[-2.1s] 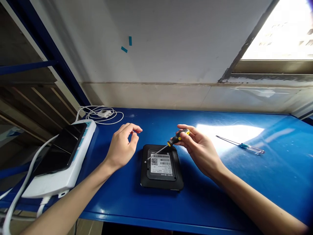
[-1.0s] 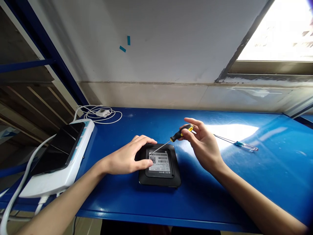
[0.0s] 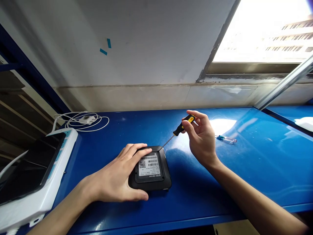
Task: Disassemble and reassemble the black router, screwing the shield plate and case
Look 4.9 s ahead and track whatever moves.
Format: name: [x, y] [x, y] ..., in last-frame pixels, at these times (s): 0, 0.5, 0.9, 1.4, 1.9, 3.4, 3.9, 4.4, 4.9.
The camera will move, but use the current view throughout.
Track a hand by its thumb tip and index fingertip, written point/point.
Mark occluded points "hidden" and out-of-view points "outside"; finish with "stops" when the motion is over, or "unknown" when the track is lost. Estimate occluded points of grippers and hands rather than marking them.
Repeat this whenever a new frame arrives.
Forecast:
black and yellow screwdriver: [179, 130] [178, 130] [179, 131] [179, 130] [181, 133] [177, 136] stops
black router cover with label and shield plate: [151, 167] [151, 167] [151, 167] [151, 167] [150, 167] [147, 157] stops
left hand: [145, 198]/[152, 151] [147, 204]/[153, 153] [147, 199]/[153, 154] [144, 196]/[153, 154] [144, 194]/[153, 155] [142, 185]/[143, 142] [143, 181]/[144, 143] stops
right hand: [182, 119]/[187, 113] [189, 120]/[186, 108] [193, 120]/[188, 107] [189, 121]/[186, 107] [187, 120]/[185, 111] [182, 127]/[183, 116] [189, 123]/[181, 113] [186, 124]/[181, 114] [183, 124]/[180, 115]

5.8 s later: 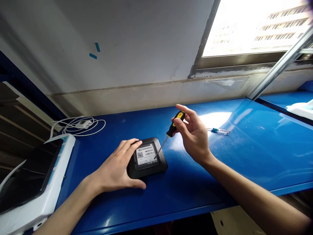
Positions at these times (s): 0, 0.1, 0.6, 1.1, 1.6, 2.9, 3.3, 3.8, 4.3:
black and yellow screwdriver: [172, 131] [168, 132] [156, 137] [159, 138] [160, 139] [163, 135] [174, 138] [175, 144] [170, 143]
black router cover with label and shield plate: [147, 157] [154, 159] [156, 161] [155, 161] [155, 161] [153, 160] [148, 158] stops
left hand: [147, 187]/[144, 143] [152, 196]/[148, 145] [153, 196]/[151, 146] [151, 194]/[151, 146] [149, 191]/[150, 147] [148, 188]/[149, 145] [145, 183]/[144, 144] stops
right hand: [174, 119]/[176, 106] [172, 121]/[174, 109] [168, 128]/[163, 116] [166, 129]/[162, 119] [163, 129]/[161, 117] [164, 125]/[168, 114] [169, 124]/[167, 118] [168, 128]/[169, 124] [211, 127]/[212, 125]

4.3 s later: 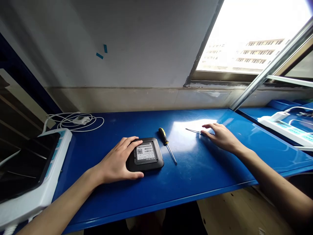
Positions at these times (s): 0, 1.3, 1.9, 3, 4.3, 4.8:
clear blue-handled screwdriver: [202, 133] [189, 154] [181, 157] [194, 165] [176, 142] [181, 140]
left hand: [143, 175]/[142, 143] [145, 182]/[146, 146] [145, 182]/[146, 146] stops
right hand: [201, 131]/[201, 129] [196, 151]/[198, 152] [186, 156]/[188, 155] [199, 164]/[201, 169] [174, 136]/[181, 141] [183, 136]/[188, 141]

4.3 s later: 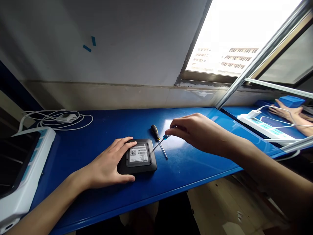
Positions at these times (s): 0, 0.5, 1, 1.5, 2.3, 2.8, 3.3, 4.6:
clear blue-handled screwdriver: [166, 137] [170, 136] [181, 144] [185, 137] stops
black router cover with label and shield plate: [139, 155] [138, 155] [138, 156] [139, 156] [141, 155] [138, 154] [138, 154] [125, 145]
left hand: [133, 178]/[136, 144] [134, 177]/[136, 143] [132, 176]/[136, 143] [134, 179]/[136, 142] [137, 175]/[136, 138] [131, 176]/[133, 139] [131, 178]/[132, 138] [120, 164]/[118, 126]
right hand: [164, 131]/[171, 136] [173, 131]/[177, 137] [188, 143]/[189, 149] [181, 138]/[182, 135] [148, 131]/[150, 141] [139, 129]/[145, 139] [139, 130]/[145, 140] [133, 161]/[128, 125]

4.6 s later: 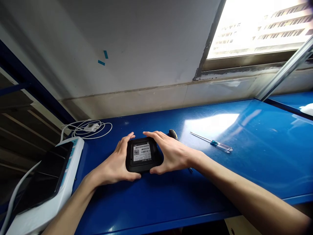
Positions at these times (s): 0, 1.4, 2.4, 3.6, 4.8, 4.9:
black and yellow screwdriver: [174, 136] [174, 136] [174, 136] [174, 136] [186, 154] [184, 154]
black router cover with label and shield plate: [143, 154] [153, 133] [157, 133] [143, 129] [140, 131] [148, 137]
black router case with green circuit board: hidden [121, 176] [111, 180] stops
left hand: [139, 174]/[134, 134] [109, 197]/[115, 147] [156, 148]/[161, 121] [147, 142]/[143, 115] [142, 140]/[129, 118] [150, 148]/[136, 121]
right hand: [152, 172]/[144, 133] [157, 148]/[159, 116] [158, 147]/[158, 116] [164, 123]/[165, 111] [165, 132]/[168, 128] [168, 133]/[169, 129]

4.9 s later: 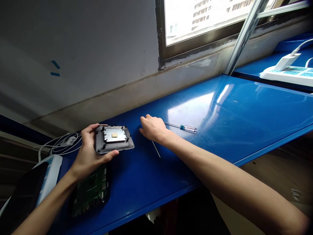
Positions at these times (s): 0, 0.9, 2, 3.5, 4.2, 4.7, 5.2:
black and yellow screwdriver: [154, 145] hidden [120, 125] [127, 127] [123, 129] [121, 130] [118, 133]
black router cover with label and shield plate: [114, 138] [146, 153] [142, 154] stops
left hand: [117, 149]/[99, 126] [144, 171]/[138, 135] [142, 174]/[138, 141] [143, 175]/[139, 143] stops
right hand: [141, 128]/[143, 124] [143, 127]/[146, 121] [130, 113]/[123, 102] [129, 110]/[135, 106] [127, 114]/[130, 108] [127, 114]/[130, 111] [124, 114]/[123, 114]

